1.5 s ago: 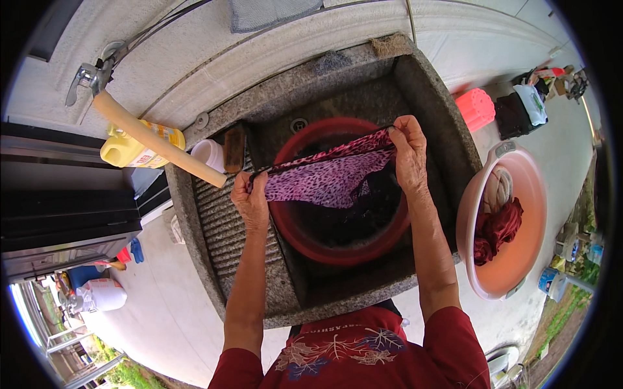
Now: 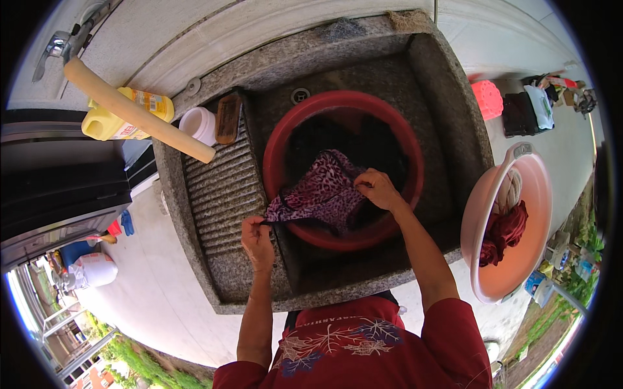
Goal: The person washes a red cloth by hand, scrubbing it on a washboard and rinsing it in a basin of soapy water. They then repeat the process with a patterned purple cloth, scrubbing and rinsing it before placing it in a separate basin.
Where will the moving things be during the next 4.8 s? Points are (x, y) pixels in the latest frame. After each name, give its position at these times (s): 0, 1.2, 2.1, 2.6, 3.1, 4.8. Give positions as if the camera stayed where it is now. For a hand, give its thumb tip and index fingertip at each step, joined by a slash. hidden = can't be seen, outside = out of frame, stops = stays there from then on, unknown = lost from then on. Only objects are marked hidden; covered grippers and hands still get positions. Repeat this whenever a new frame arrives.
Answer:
purple leopard-print underwear: (321, 193) (324, 171) (281, 245) (249, 229) (265, 217) (244, 231)
left hand: (263, 223)/(261, 220) (239, 187)/(237, 183) (206, 267)/(215, 255) (230, 260)/(216, 254) (235, 222)/(228, 220) (203, 234)/(206, 242)
right hand: (360, 188)/(357, 183) (381, 129)/(377, 129) (298, 172)/(312, 184) (282, 202)/(280, 188) (287, 180)/(287, 174) (273, 185)/(272, 184)

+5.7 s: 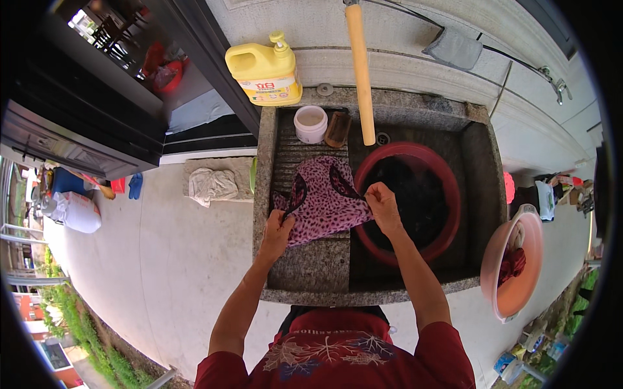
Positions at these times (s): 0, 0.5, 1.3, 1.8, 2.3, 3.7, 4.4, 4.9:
purple leopard-print underwear: (323, 201) (319, 208) (321, 210) (320, 208) (320, 206) (321, 211) (312, 211) (319, 212)
left hand: (288, 217)/(282, 220) (295, 246)/(297, 233) (307, 245)/(298, 221) (307, 242)/(297, 220) (325, 243)/(307, 216) (305, 195)/(294, 185) (297, 195)/(289, 180) (299, 197)/(293, 180)
right hand: (365, 195)/(367, 195) (351, 213)/(351, 208) (307, 145)/(312, 140) (301, 136)/(304, 129) (334, 208)/(327, 201) (339, 187)/(339, 175) (318, 204)/(317, 184) (309, 145)/(311, 141)

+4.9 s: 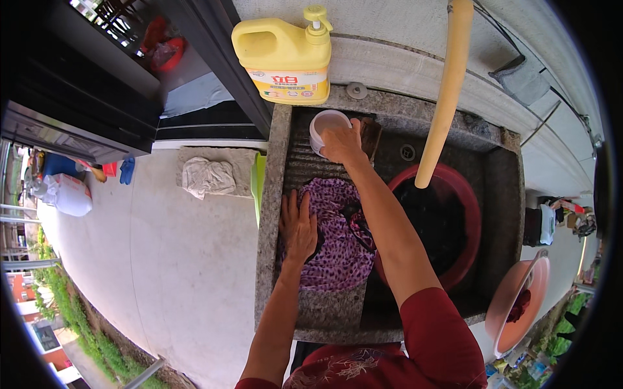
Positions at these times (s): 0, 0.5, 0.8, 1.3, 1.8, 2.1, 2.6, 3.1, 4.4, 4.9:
purple leopard-print underwear: (334, 235) (332, 234) (330, 233) (334, 232) (332, 233) (327, 234) (323, 226) (327, 226) (342, 251) (336, 257)
wooden scrub brush: (369, 137) (369, 137) (369, 137) (369, 137) (364, 133) (358, 199) (321, 257) (329, 247) (334, 187) (331, 203)
right hand: (328, 152)/(331, 146) (328, 211)/(328, 204) (341, 272)/(339, 261) (346, 270)/(340, 253) (352, 144)/(372, 124) (350, 212)/(356, 179) (321, 239)/(317, 216) (326, 248)/(322, 227) (318, 207)/(318, 187) (326, 217)/(326, 197)

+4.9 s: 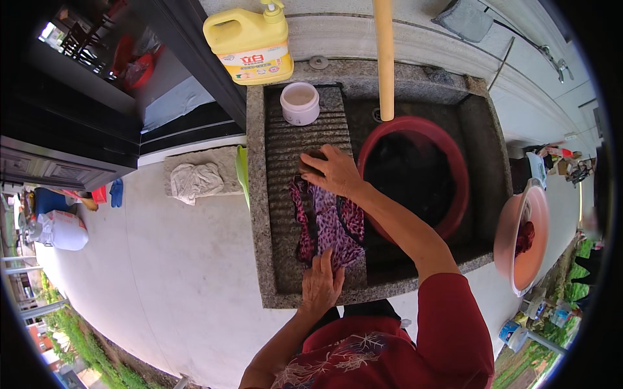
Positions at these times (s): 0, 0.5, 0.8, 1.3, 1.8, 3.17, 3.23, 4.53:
purple leopard-print underwear: (329, 219) (322, 193) (331, 207) (330, 204) (324, 214) (327, 223) (325, 203) (323, 215)
wooden scrub brush: (312, 162) (313, 214) (314, 149) (328, 142) (335, 160) (318, 173) (318, 242) (329, 166)
left hand: (342, 274)/(337, 259) (351, 277)/(347, 251) (354, 276)/(350, 248) (332, 257)/(333, 251) (325, 272)/(325, 271) (336, 272)/(336, 266) (336, 273)/(336, 266) (291, 197)/(286, 196)
right hand: (311, 181)/(308, 162) (311, 220)/(303, 202) (307, 169)/(307, 149) (319, 156)/(320, 138) (329, 176)/(330, 156) (316, 188)/(311, 167) (317, 209)/(310, 189) (401, 183)/(390, 184)

